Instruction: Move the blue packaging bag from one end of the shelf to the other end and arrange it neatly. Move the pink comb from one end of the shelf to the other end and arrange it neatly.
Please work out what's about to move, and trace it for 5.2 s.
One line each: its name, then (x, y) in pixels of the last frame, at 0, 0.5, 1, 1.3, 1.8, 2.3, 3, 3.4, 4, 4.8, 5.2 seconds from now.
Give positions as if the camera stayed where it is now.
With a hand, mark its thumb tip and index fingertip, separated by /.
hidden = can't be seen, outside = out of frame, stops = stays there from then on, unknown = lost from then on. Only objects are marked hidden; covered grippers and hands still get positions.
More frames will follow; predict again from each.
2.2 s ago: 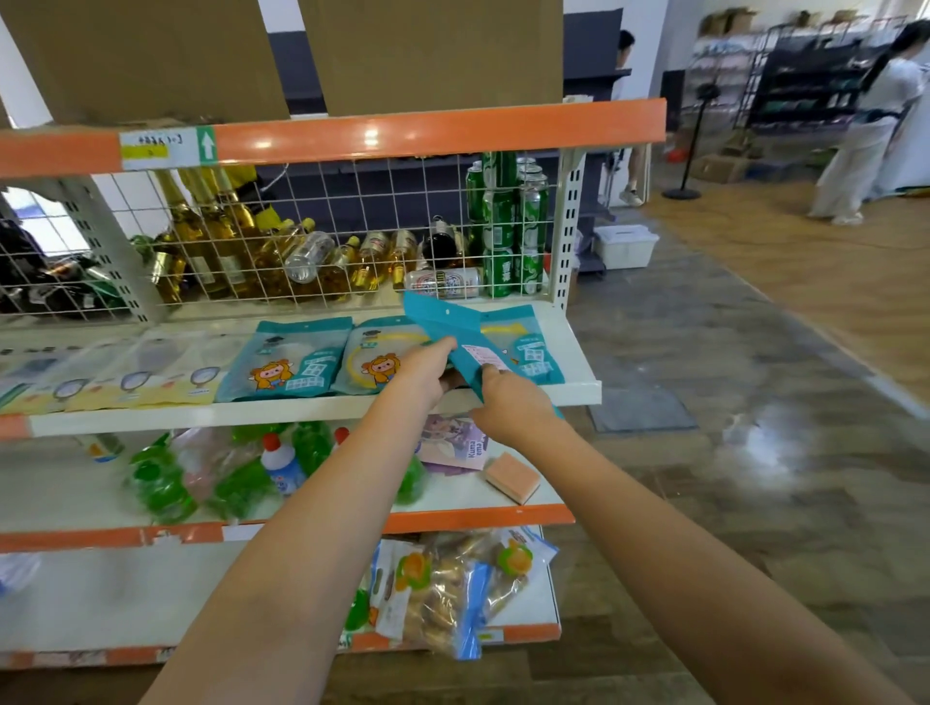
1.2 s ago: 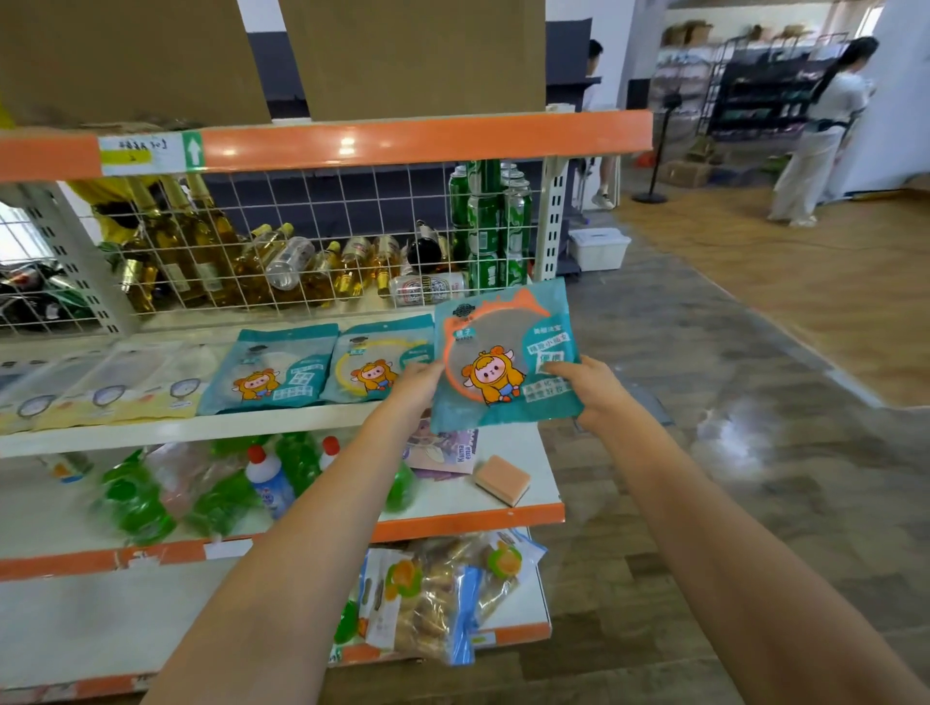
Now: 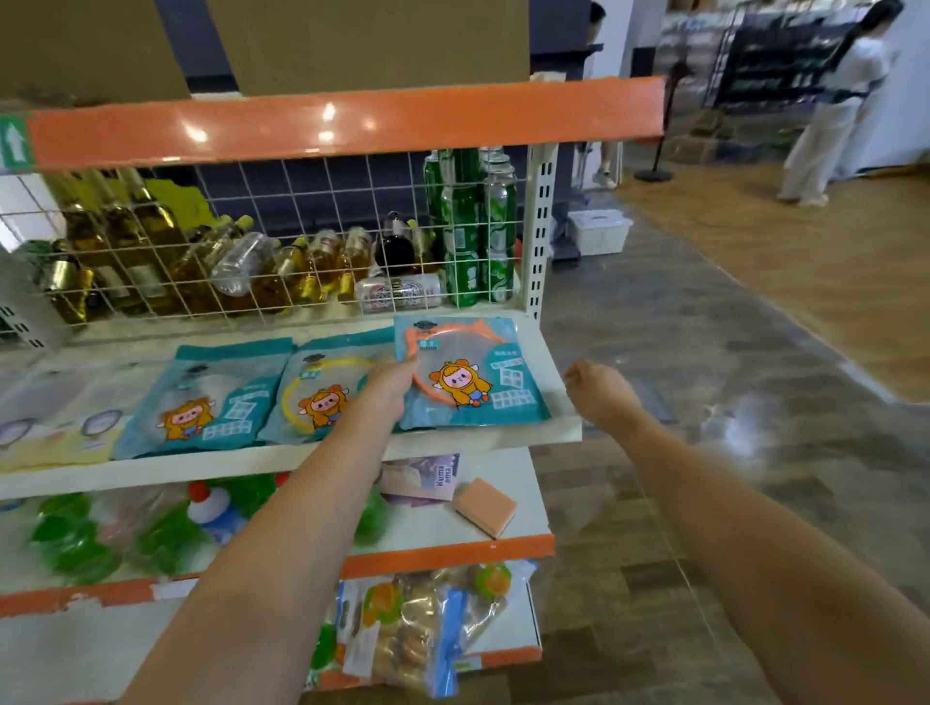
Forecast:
left hand: (422, 353)/(426, 367) (430, 346)/(418, 356) (420, 364)/(404, 364) (415, 368)/(401, 364) (419, 360)/(401, 351) (291, 422)/(272, 415) outside outside outside outside outside
right hand: (578, 378)/(573, 381) (560, 374)/(556, 373) (555, 376)/(550, 364) (552, 380)/(549, 364) (512, 354)/(508, 339) (361, 391)/(356, 367) outside outside outside outside outside

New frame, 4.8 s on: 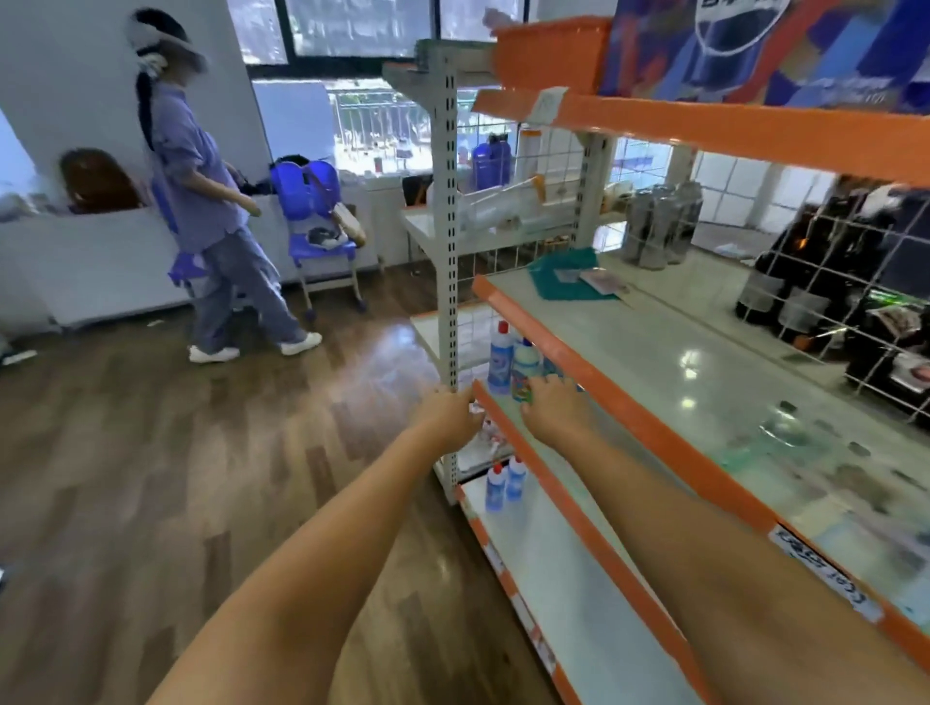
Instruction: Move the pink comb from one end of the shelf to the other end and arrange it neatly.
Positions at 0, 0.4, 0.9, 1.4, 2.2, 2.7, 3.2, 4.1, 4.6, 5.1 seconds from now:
pink comb in packaging: (604, 283) (604, 283) (604, 283) (604, 283) (602, 283) (612, 285) (637, 324) (713, 481) outside outside
left hand: (483, 409)/(473, 394) (497, 316)/(489, 310) (545, 291)/(541, 287) (575, 279)/(576, 276) (575, 285)/(580, 276) (582, 286)/(584, 282) (600, 314)/(611, 310) (687, 441)/(711, 446) (753, 627)/(781, 630) outside
right hand: (522, 394)/(536, 379) (541, 307)/(548, 298) (584, 298)/(594, 295) (620, 298)/(635, 296) (598, 294)/(605, 298) (609, 293)/(611, 296) (620, 338)/(627, 340) (682, 514)/(689, 508) outside outside

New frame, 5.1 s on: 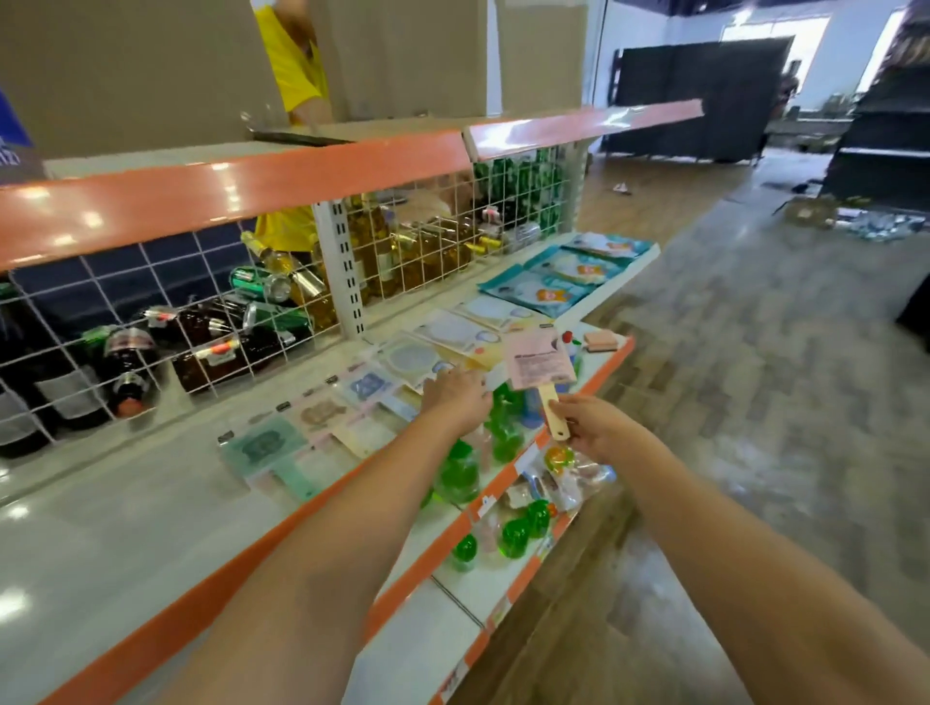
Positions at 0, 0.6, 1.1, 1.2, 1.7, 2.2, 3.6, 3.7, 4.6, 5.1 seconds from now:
pink comb in packaging: (541, 371) (496, 347) (446, 363) (432, 373) (389, 394) (369, 380) (346, 400) (336, 406) (329, 417) (329, 417)
left hand: (485, 388)/(476, 380) (470, 368)/(458, 369) (420, 390)/(412, 404) (400, 389)/(399, 407) (365, 394)/(369, 400) (356, 376)/(367, 382) (318, 406)/(330, 397) (312, 417)/(319, 407) (282, 423)/(292, 423) (274, 427)/(281, 430)
right hand: (548, 406)/(543, 402) (513, 372)/(506, 372) (471, 385)/(458, 384) (462, 396)/(448, 394) (428, 414)/(422, 417) (418, 415)/(407, 399) (417, 378)/(407, 381) (418, 377)/(406, 381) (369, 384)/(356, 382) (377, 378)/(363, 377)

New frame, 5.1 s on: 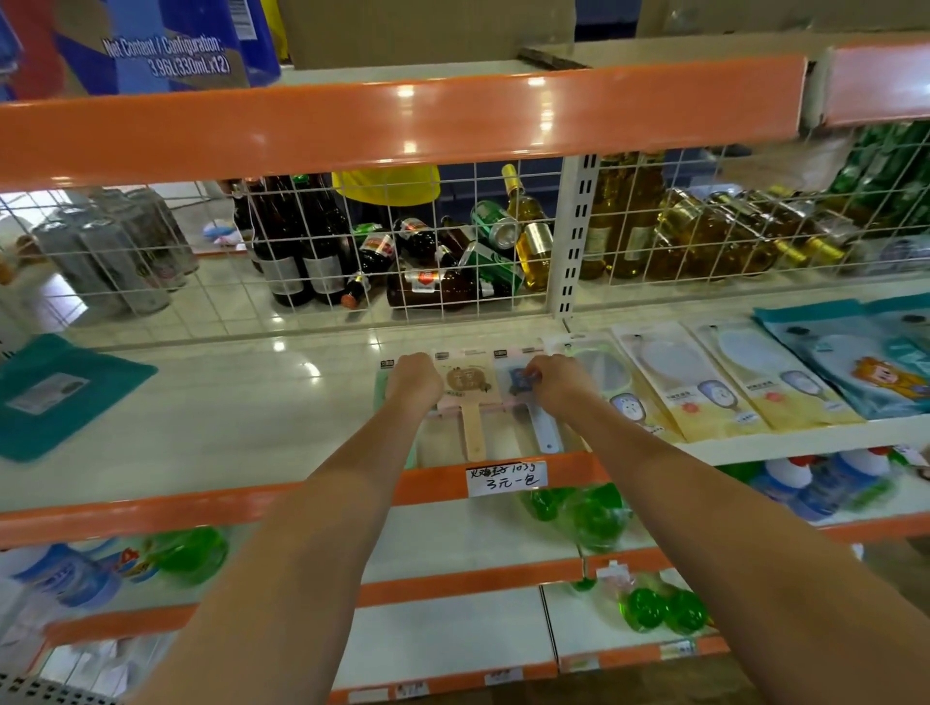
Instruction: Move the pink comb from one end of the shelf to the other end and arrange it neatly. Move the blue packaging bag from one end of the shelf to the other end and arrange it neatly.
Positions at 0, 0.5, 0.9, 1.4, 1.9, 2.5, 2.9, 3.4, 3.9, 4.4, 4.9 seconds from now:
left hand: (421, 377)/(429, 381) (424, 399)/(430, 402) (416, 380)/(412, 388) (290, 467)/(275, 456) (76, 503)/(67, 500) outside outside outside outside outside outside
right hand: (539, 378)/(528, 367) (518, 395)/(508, 391) (510, 384)/(502, 370) (369, 456)/(367, 431) (172, 477)/(183, 448) (61, 459)/(86, 432) (84, 382)/(105, 371) (85, 388)/(105, 378) (78, 372)/(121, 364) (64, 369)/(80, 373) (93, 385)/(101, 392)

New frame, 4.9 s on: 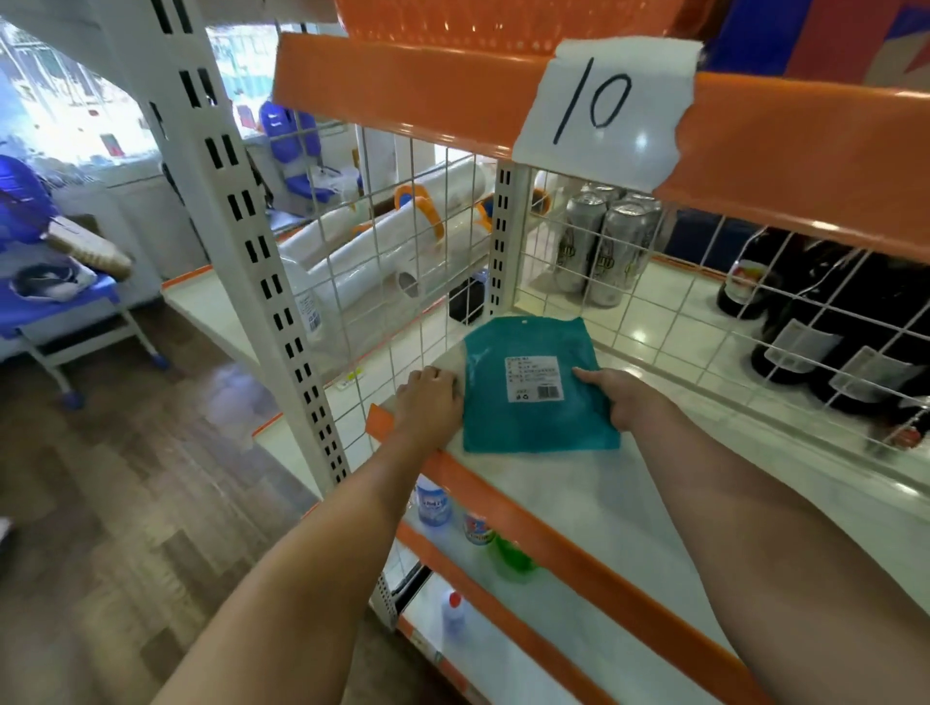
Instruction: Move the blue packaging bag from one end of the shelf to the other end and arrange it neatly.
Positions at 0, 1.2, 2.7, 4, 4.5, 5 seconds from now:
teal packaging bag: (536, 384) (884, 652) hidden hidden hidden hidden
left hand: (457, 380)/(451, 382) (726, 504)/(735, 483) unknown
right hand: (566, 374)/(561, 381) outside unknown

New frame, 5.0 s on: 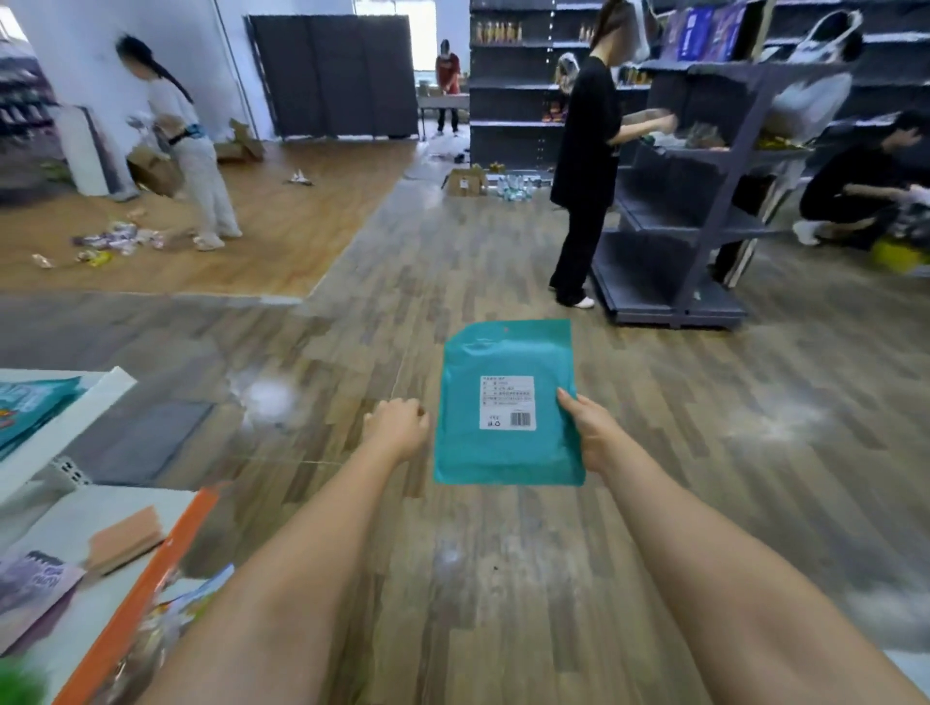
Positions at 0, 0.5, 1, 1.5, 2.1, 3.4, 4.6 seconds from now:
teal packaging bag: (507, 403) (421, 394) (306, 353) (192, 369) (43, 427) outside outside
left hand: (423, 412)/(415, 414) (350, 404)/(345, 412) (229, 379)/(230, 394) (99, 407)/(108, 428) outside outside outside
right hand: (550, 394)/(539, 395) (453, 375)/(444, 381) (339, 333)/(334, 339) (226, 340)/(221, 347) (80, 385)/(82, 397) (0, 434)/outside (44, 400)/outside

